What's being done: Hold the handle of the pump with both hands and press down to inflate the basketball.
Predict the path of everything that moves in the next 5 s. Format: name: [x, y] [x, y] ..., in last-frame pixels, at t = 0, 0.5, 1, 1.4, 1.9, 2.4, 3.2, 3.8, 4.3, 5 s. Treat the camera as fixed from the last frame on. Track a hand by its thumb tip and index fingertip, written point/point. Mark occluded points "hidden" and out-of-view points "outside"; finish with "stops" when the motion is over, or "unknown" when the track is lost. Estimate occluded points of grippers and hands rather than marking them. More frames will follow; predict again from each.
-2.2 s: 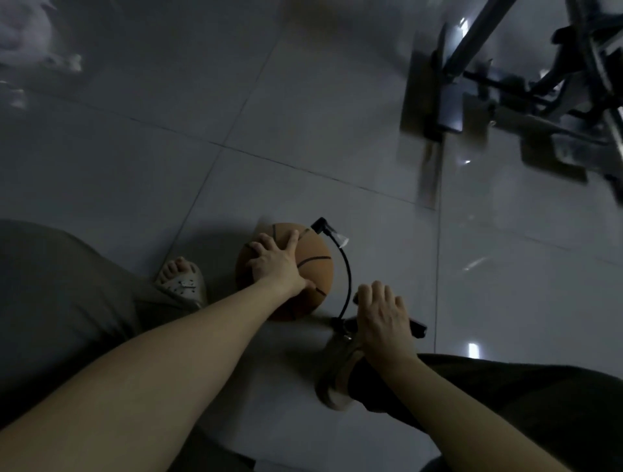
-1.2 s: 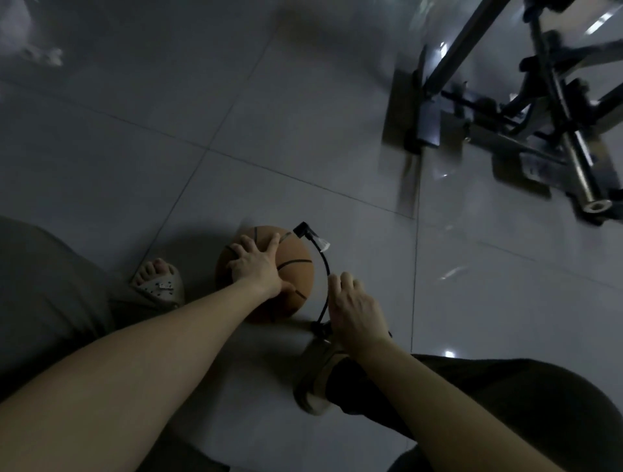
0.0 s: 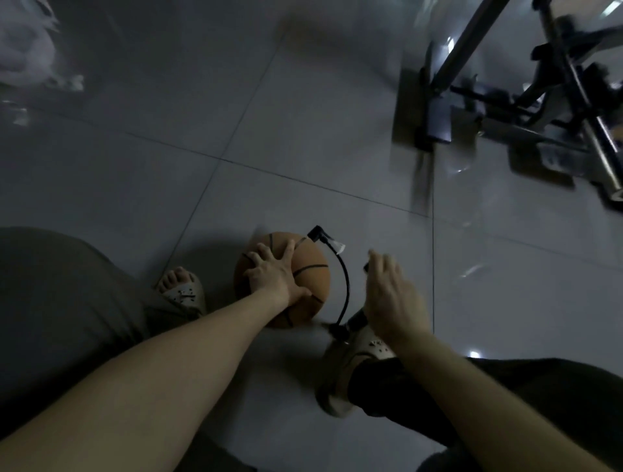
black hand pump with hose: [374, 308] [373, 321] [374, 312] [391, 300] [372, 296] [350, 296] [361, 284] [348, 285] [361, 283] [357, 274]
left hand: [312, 290]/[289, 238] [313, 288]/[291, 236] [314, 286]/[295, 237] [314, 288]/[294, 239] [310, 291]/[297, 240] [308, 278]/[279, 233] stops
right hand: [372, 286]/[369, 254] [370, 303]/[371, 281] [367, 298]/[365, 274] [391, 276]/[389, 255] [372, 298]/[365, 281] [343, 318]/[339, 283] [353, 305]/[356, 269] [343, 299]/[343, 279] [341, 278]/[353, 273] [351, 272]/[350, 233]

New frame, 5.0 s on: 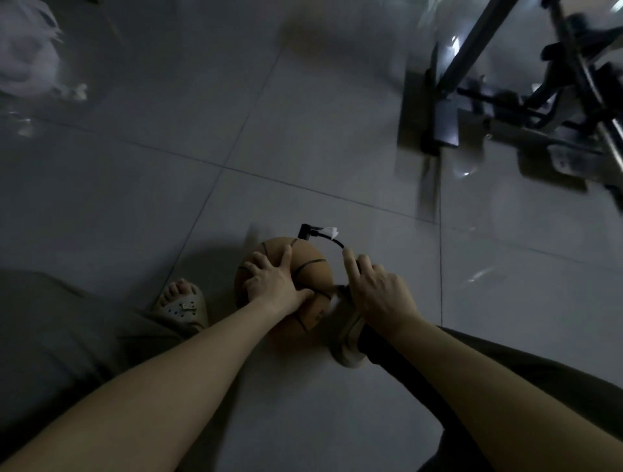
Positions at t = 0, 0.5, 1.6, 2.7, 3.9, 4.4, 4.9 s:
black hand pump with hose: [362, 290] [348, 298] [360, 284] [370, 278] [369, 276] [393, 252] [366, 278]
right hand: [356, 288]/[355, 247] [328, 304]/[330, 277] [345, 278]/[350, 265] [362, 255]/[364, 252] [373, 277]/[373, 262] [405, 225]/[409, 222] [371, 276]/[373, 273]

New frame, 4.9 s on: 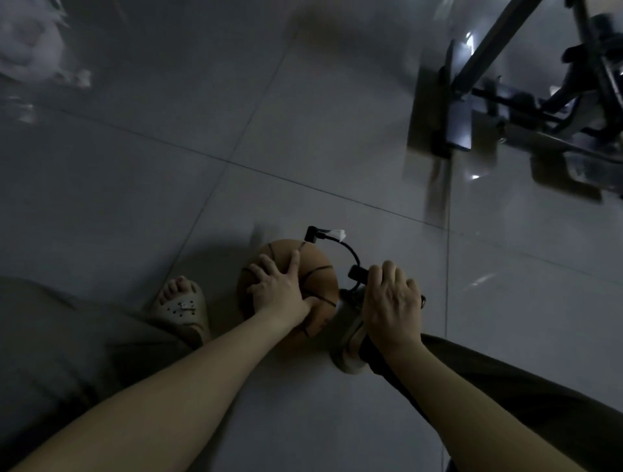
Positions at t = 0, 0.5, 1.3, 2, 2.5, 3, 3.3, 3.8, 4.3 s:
black hand pump with hose: [372, 289] [392, 264] [358, 306] [385, 277] [375, 281] [393, 278] [380, 280] [386, 278] [386, 276]
left hand: [318, 295]/[294, 248] [322, 297]/[297, 250] [314, 298]/[293, 250] [316, 299]/[291, 251] [322, 294]/[298, 246] [323, 297]/[302, 248] [317, 310]/[291, 245] [321, 303]/[297, 241] [324, 305]/[299, 243]
right hand: [377, 287]/[379, 283] [403, 244]/[408, 239] [348, 307]/[352, 298] [401, 264]/[399, 263] [382, 276]/[382, 271] [410, 254]/[410, 252] [392, 264]/[392, 262] [396, 271]/[393, 263] [399, 258]/[398, 257]

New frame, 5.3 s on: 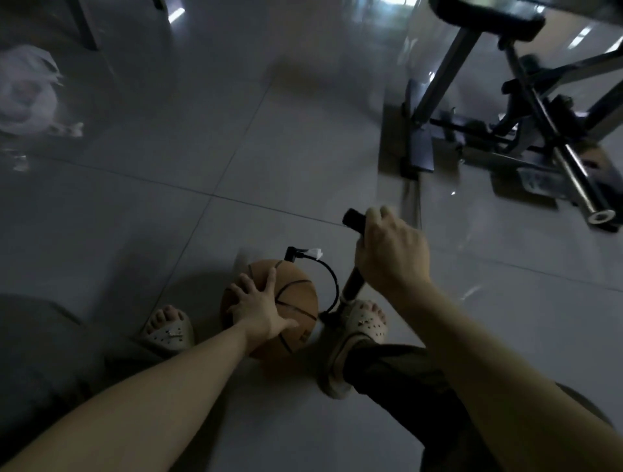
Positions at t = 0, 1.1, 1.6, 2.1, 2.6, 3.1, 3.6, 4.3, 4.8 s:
black hand pump with hose: [362, 267] [354, 278] [349, 293] [353, 276] [329, 297] [360, 278] [353, 288] [371, 268] [356, 285]
left hand: [299, 321]/[271, 267] [306, 315]/[281, 263] [306, 311]/[283, 261] [309, 315]/[284, 264] [304, 310]/[280, 260] [307, 320]/[282, 266] stops
right hand: [366, 234]/[370, 231] [355, 255]/[363, 250] [352, 282]/[355, 280] [360, 255]/[361, 250] [320, 290]/[324, 285] [363, 255]/[367, 249] [354, 280]/[357, 273] [375, 244]/[378, 237] [362, 267]/[364, 265]

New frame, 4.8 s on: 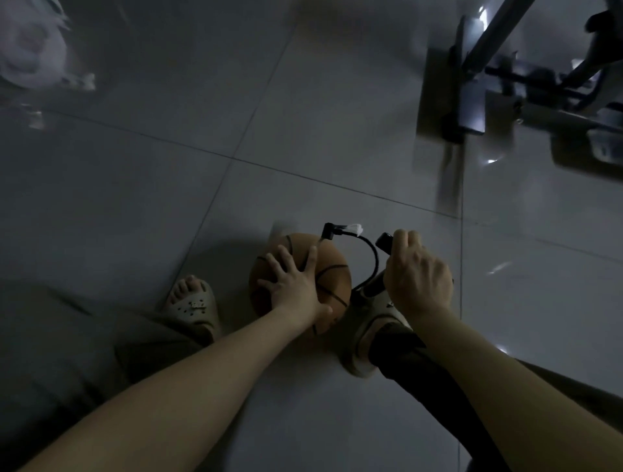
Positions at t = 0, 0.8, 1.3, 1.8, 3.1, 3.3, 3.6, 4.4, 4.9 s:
black hand pump with hose: [391, 272] [397, 272] [382, 278] [410, 263] [396, 268] [389, 274] [384, 279] [385, 274] [397, 257]
left hand: [331, 305]/[311, 244] [326, 291]/[284, 241] [336, 285]/[310, 237] [319, 300]/[308, 241] [330, 300]/[320, 244] [332, 293]/[323, 239] [332, 294]/[324, 241] [330, 294]/[319, 238] [325, 298]/[317, 243]
right hand: [400, 253]/[403, 251] [406, 245]/[410, 236] [385, 266]/[387, 260] [427, 224]/[428, 218] [411, 245]/[407, 244] [400, 255]/[398, 254] [390, 264]/[389, 260] [395, 254]/[395, 253] [404, 228]/[405, 221]

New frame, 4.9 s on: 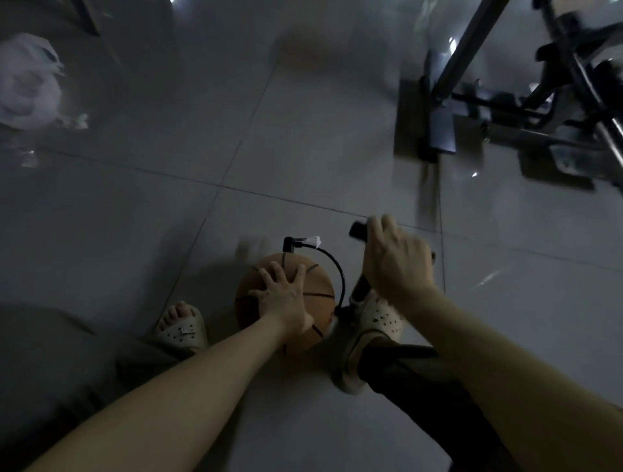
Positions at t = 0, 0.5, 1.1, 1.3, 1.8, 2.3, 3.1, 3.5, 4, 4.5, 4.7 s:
black hand pump with hose: [372, 272] [367, 279] [369, 286] [374, 281] [360, 292] [373, 277] [361, 285] [377, 252] [358, 275] [368, 289] [381, 264]
left hand: [311, 316]/[301, 263] [311, 312]/[298, 259] [305, 314]/[291, 259] [307, 313]/[294, 257] [305, 301]/[293, 248] [310, 313]/[296, 257] [310, 306]/[297, 254] [311, 315]/[299, 259] [314, 309]/[307, 255] [313, 310]/[304, 256] [312, 317]/[301, 260]
right hand: [377, 245]/[377, 239] [373, 254]/[373, 251] [366, 264]/[367, 255] [378, 241]/[377, 240] [362, 272]/[366, 271] [374, 239]/[374, 235] [366, 264]/[367, 261] [381, 202]/[384, 204] [356, 247]/[354, 252] [368, 271]/[368, 265] [387, 216]/[390, 217]

